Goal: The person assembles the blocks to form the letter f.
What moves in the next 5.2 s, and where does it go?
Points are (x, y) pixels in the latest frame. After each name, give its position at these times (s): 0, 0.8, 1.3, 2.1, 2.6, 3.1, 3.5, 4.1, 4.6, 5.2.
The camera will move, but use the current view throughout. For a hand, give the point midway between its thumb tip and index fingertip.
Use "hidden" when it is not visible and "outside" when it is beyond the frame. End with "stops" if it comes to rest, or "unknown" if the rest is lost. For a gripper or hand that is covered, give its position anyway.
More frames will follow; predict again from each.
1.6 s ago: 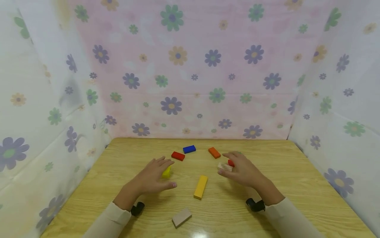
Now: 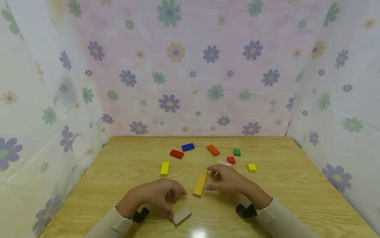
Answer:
plain beige wooden block: (182, 216) (182, 216) (181, 216) (182, 215) (183, 213) (187, 207) (189, 205) (193, 205) stops
long yellow-orange block: (200, 184) (200, 184) (199, 184) (200, 184) (201, 181) (199, 177) (199, 176) (197, 178) stops
left hand: (184, 206) (184, 214) (184, 215) (183, 216) (185, 214) (189, 208) (191, 208) (195, 209) stops
right hand: (209, 178) (204, 184) (204, 186) (205, 186) (206, 182) (204, 177) (203, 177) (202, 178) stops

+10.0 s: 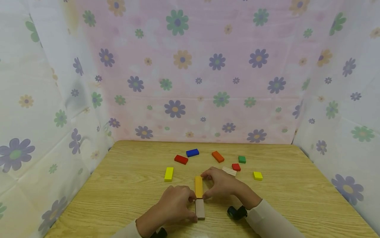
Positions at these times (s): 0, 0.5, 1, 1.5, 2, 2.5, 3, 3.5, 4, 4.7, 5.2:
left hand: (201, 212) (201, 212) (201, 212) (201, 212) (201, 212) (201, 212) (202, 209) (203, 210) (204, 202) stops

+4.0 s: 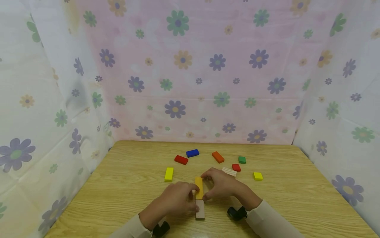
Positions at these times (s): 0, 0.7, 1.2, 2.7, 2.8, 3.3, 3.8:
right hand: (205, 189) (205, 190) (205, 191) (233, 161) (233, 162) (235, 168) (234, 170)

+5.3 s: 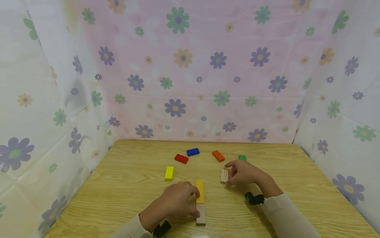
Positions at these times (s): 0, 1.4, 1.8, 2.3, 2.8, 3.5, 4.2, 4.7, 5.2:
striped light wooden block: (224, 176) (223, 175) (218, 173) (211, 171) (204, 172) (202, 174) (200, 175) stops
right hand: (228, 175) (227, 177) (222, 173) (215, 172) (208, 173) (205, 176) stops

